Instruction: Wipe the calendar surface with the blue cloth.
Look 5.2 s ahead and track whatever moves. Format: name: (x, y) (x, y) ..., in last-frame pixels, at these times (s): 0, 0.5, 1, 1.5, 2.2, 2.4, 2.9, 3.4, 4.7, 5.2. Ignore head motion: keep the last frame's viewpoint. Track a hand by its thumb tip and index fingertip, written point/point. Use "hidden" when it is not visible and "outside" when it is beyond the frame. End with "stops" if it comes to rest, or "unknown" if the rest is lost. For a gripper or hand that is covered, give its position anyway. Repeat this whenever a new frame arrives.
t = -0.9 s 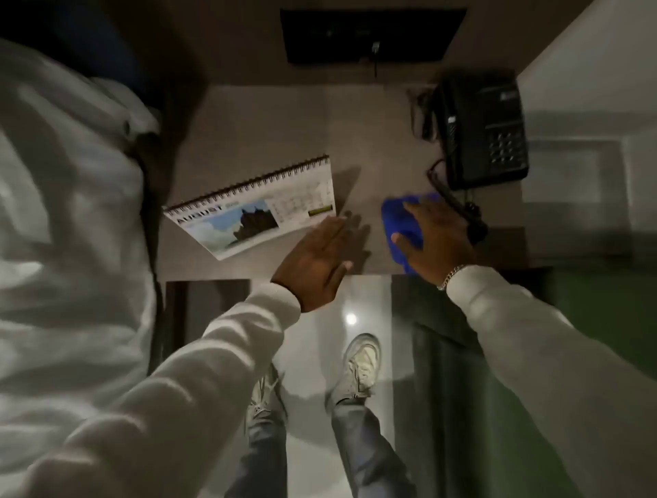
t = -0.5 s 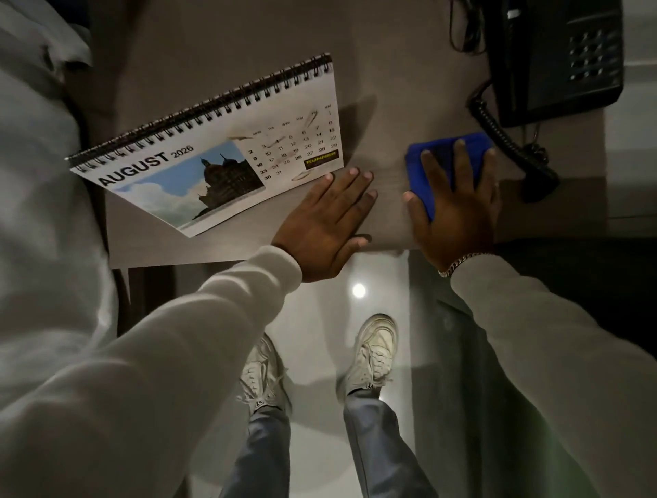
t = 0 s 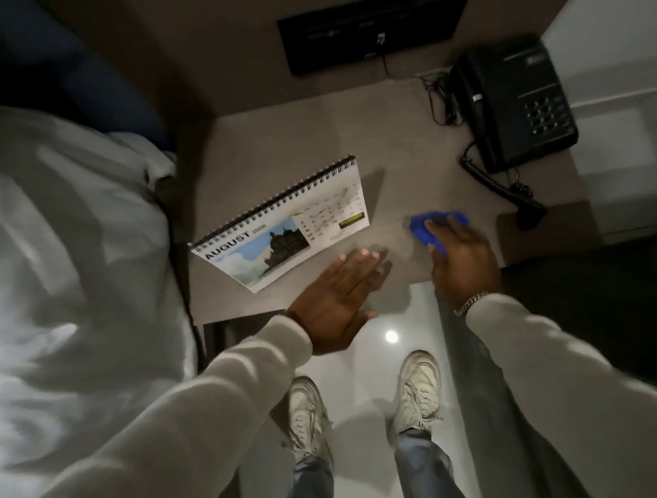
blue cloth: (439, 231) (328, 269) (305, 233) (313, 231) (335, 225) (315, 248) (321, 250) (317, 245) (306, 246) (328, 224)
left hand: (372, 310)/(377, 266) (281, 246)/(271, 160) (279, 257)/(289, 175) (281, 252)/(292, 176) (282, 260)/(295, 179) (281, 262)/(295, 182) (282, 261)/(295, 181) (282, 266)/(299, 185) (278, 266)/(298, 184) (281, 271)/(298, 185)
right hand: (436, 251)/(432, 223) (335, 257)/(355, 232) (307, 221)/(336, 201) (298, 224)/(324, 204) (317, 211)/(348, 197) (293, 237)/(323, 224) (294, 237)/(325, 224) (289, 241)/(318, 227) (271, 247)/(301, 210) (308, 216)/(336, 201)

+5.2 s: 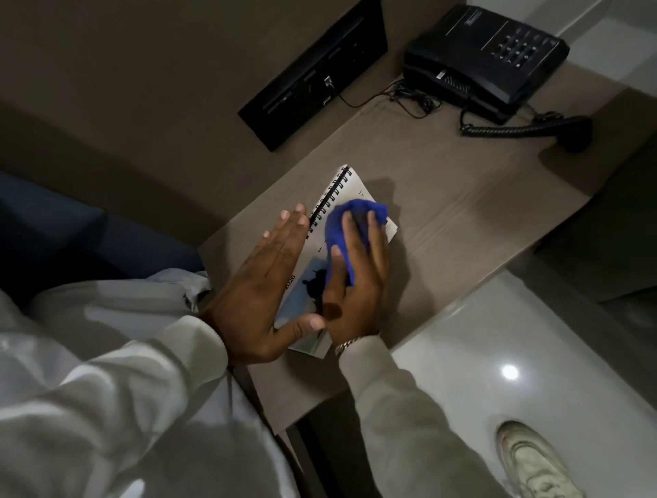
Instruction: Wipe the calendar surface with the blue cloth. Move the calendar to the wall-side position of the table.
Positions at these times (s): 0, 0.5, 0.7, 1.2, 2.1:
white spiral desk calendar: (316, 257) (321, 264) (321, 266) (320, 274) (241, 188)
blue cloth: (351, 231) (343, 337) (422, 219) (439, 192) (439, 192)
left hand: (328, 314)/(307, 219) (327, 313)/(299, 220) (322, 299)/(286, 223) (244, 340)/(209, 341) (148, 198)/(187, 194)
right hand: (336, 252)/(355, 220) (365, 336)/(348, 319) (449, 240)/(429, 220) (423, 187)/(426, 158) (247, 76)/(270, 109)

